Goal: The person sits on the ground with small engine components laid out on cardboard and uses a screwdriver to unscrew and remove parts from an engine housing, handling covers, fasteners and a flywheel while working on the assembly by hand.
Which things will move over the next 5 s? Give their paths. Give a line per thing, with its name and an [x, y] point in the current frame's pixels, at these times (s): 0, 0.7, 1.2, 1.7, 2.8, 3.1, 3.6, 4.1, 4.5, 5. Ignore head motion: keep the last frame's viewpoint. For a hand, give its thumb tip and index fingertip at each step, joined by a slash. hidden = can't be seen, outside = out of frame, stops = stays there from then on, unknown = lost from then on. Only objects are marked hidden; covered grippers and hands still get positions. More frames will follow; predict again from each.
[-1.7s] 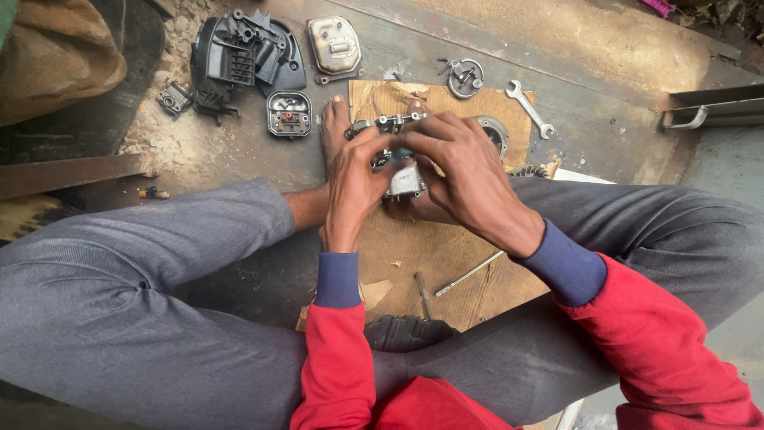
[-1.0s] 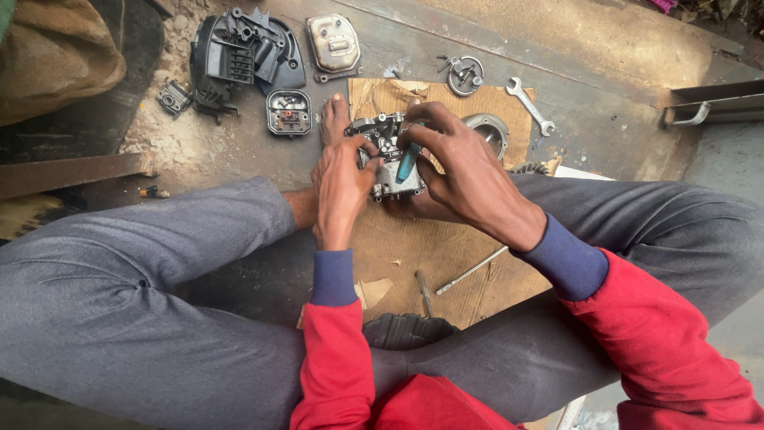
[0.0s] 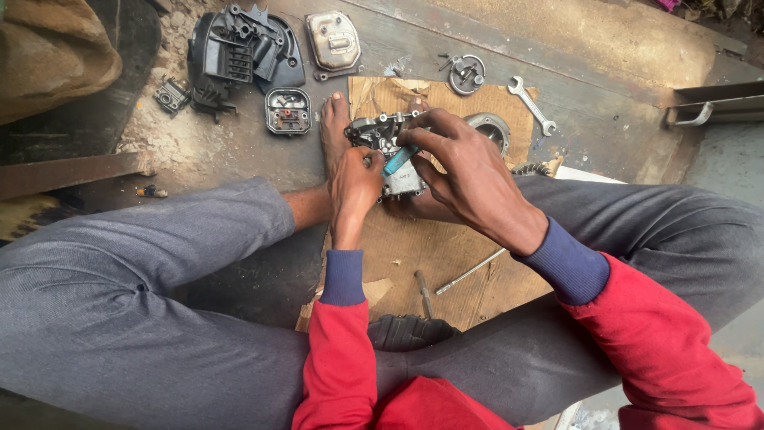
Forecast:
teal T-handle screwdriver: [400, 159] [407, 146] [411, 150] [394, 152] [420, 116] [417, 116] [420, 110] [401, 110] [388, 117] [398, 114]
bunch of small dark bolts: hidden hidden hidden hidden hidden [327, 130] [318, 150] [329, 153] hidden hidden
left hand: [381, 152]/[377, 154] [375, 144]/[337, 97] [376, 145]/[337, 96] [379, 144]/[337, 97] [341, 105]/[353, 120] [307, 113]/[319, 125] [295, 119]/[312, 133] [310, 129]/[324, 137] [345, 121]/[339, 89] [348, 117]/[338, 99]
right hand: [419, 162]/[405, 137] [425, 182]/[397, 139] [416, 169]/[397, 129] [410, 164]/[389, 136] [416, 125]/[409, 97] [415, 127]/[408, 97] [420, 121]/[414, 92] [415, 126]/[398, 101] [374, 130]/[395, 113] [382, 116]/[402, 113]

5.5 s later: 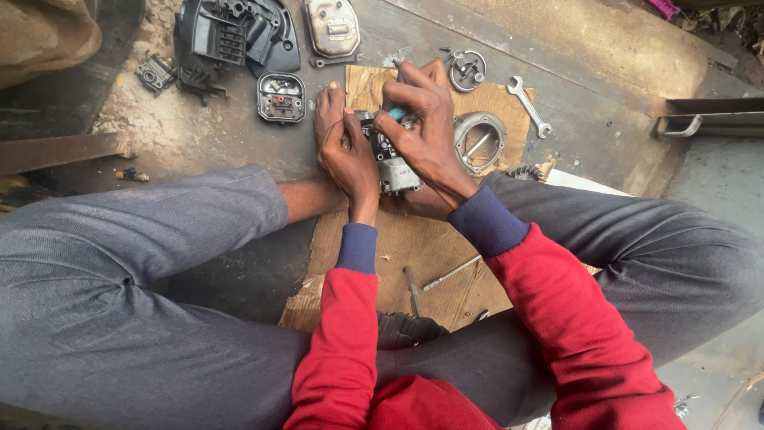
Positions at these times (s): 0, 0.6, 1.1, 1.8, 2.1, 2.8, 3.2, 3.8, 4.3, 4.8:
teal T-handle screwdriver: [396, 115] [410, 103] [413, 86] [411, 107] [404, 112] [412, 102] [408, 117] [404, 111] [400, 105] [407, 99]
left hand: [349, 111]/[335, 87] [331, 112]/[335, 90] [399, 119]/[392, 99] [391, 116]/[387, 107] [391, 117]/[391, 107] [389, 118]/[389, 104] [391, 120]/[387, 105] [396, 121]/[387, 106] [395, 119]/[380, 113] [393, 120]/[387, 110]
right hand: [380, 124]/[399, 113] [407, 128]/[407, 76] [411, 106]/[417, 70] [392, 120]/[395, 87] [424, 106]/[404, 68] [420, 93]/[413, 79] [418, 113]/[398, 114] [404, 116]/[385, 81] [405, 121]/[395, 87] [409, 114]/[412, 79]

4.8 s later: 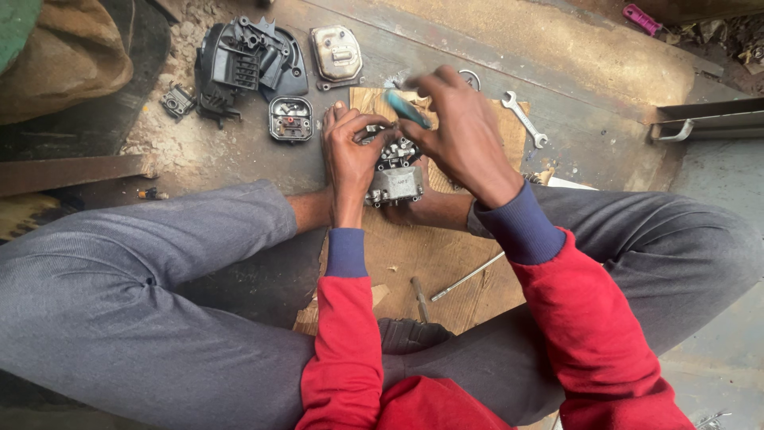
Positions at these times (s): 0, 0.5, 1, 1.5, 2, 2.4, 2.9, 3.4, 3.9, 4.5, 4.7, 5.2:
teal T-handle screwdriver: [406, 110] [400, 102] [400, 112] [397, 99] [393, 122] [396, 111] [395, 100] [400, 119] [402, 110] [403, 125] [399, 114] [405, 112]
right hand: [408, 124]/[410, 92] [404, 117]/[405, 79] [408, 118]/[398, 112] [415, 123]/[395, 121] [411, 122]/[397, 109] [403, 112]/[408, 88] [412, 117]/[395, 118] [414, 128]/[392, 119] [409, 125]/[398, 102] [411, 117]/[393, 102] [397, 119]/[402, 81] [396, 130]/[397, 83]

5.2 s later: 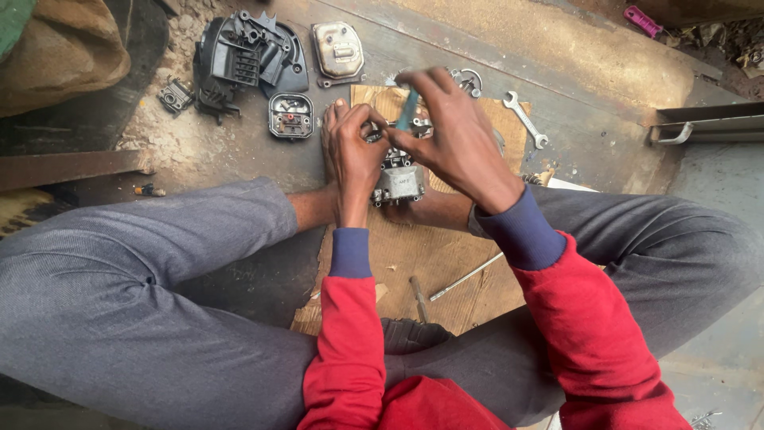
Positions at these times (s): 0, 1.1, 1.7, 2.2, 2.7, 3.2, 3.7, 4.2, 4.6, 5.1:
teal T-handle screwdriver: [408, 111] [399, 106] [686, 46] [625, 125] [552, 144] [542, 146] [536, 146] [539, 147] [551, 145] [541, 140]
bunch of small dark bolts: hidden [378, 142] [349, 125] [260, 93] [257, 114] [254, 128] [253, 137] stops
left hand: [393, 129]/[377, 124] [388, 136]/[378, 129] [337, 103]/[348, 107] [247, 52]/[258, 81] [251, 106]/[259, 114] [244, 100]/[255, 112] [233, 119]/[246, 127] [238, 119]/[249, 126] [246, 98]/[251, 101] [385, 191]/[414, 113]
right hand: [399, 130]/[402, 81] [409, 111]/[384, 87] [645, 68]/[681, 30] [619, 120]/[644, 92] [561, 139]/[569, 110] [550, 145]/[552, 113] [540, 148]/[538, 110] [543, 146]/[543, 109] [561, 142]/[560, 108] [543, 146]/[533, 115]

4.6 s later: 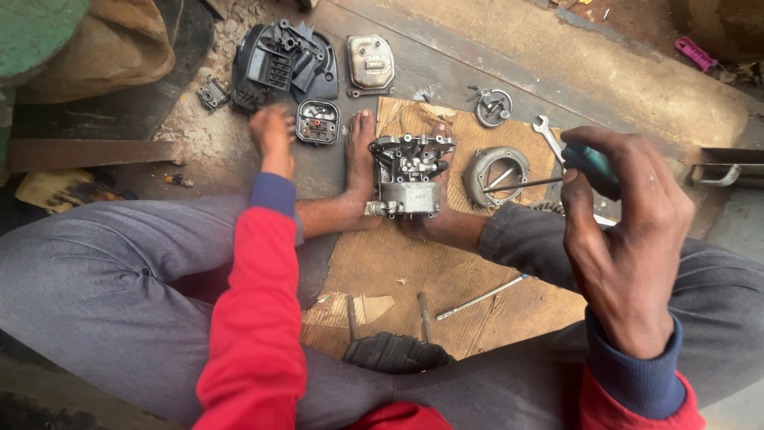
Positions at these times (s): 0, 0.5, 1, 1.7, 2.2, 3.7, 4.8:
teal T-handle screwdriver: [567, 177] [559, 170] [536, 165] [528, 157] [483, 158] [486, 128] [503, 134]
silver upper engine housing: [408, 174] [424, 175] [426, 177] stops
left hand: [279, 101]/[283, 104] [402, 203]/[438, 129] [399, 212]/[439, 128] [400, 216]/[440, 128] [400, 215]/[438, 128] [399, 220]/[433, 132] [398, 219]/[432, 132]
right hand: [579, 175]/[580, 140] [561, 177]/[553, 145] [535, 175]/[527, 143] [529, 164]/[526, 139] [478, 172]/[481, 165] [485, 116]/[473, 122] [508, 119]/[492, 133]

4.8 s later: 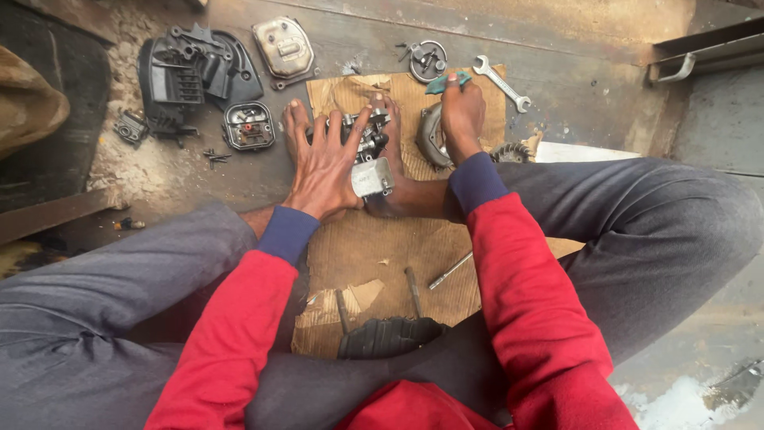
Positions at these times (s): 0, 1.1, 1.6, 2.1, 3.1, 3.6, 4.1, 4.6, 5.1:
teal T-handle screwdriver: [444, 86] [437, 81] [459, 70] [434, 78] [435, 79] [426, 103] [423, 108] [408, 100] [395, 102]
silver upper engine housing: [363, 153] [362, 152] [363, 152] [361, 149] [305, 70] [366, 6] [374, 29] [364, 33] [364, 33]
left hand: [359, 204]/[364, 106] [360, 206]/[364, 104] [359, 206]/[363, 104] [356, 206]/[359, 105] [333, 128]/[244, 6] [393, 53]/outside [376, 81]/outside [325, 48]/outside [296, 202]/[286, 121]
right hand: [444, 70]/[434, 88] [432, 62]/[435, 86] [457, 55]/[454, 82] [426, 69]/[435, 92] [431, 72]/[434, 86] [415, 94]/[430, 94] [414, 100]/[424, 104] [409, 119]/[409, 88] [394, 72]/[395, 58]

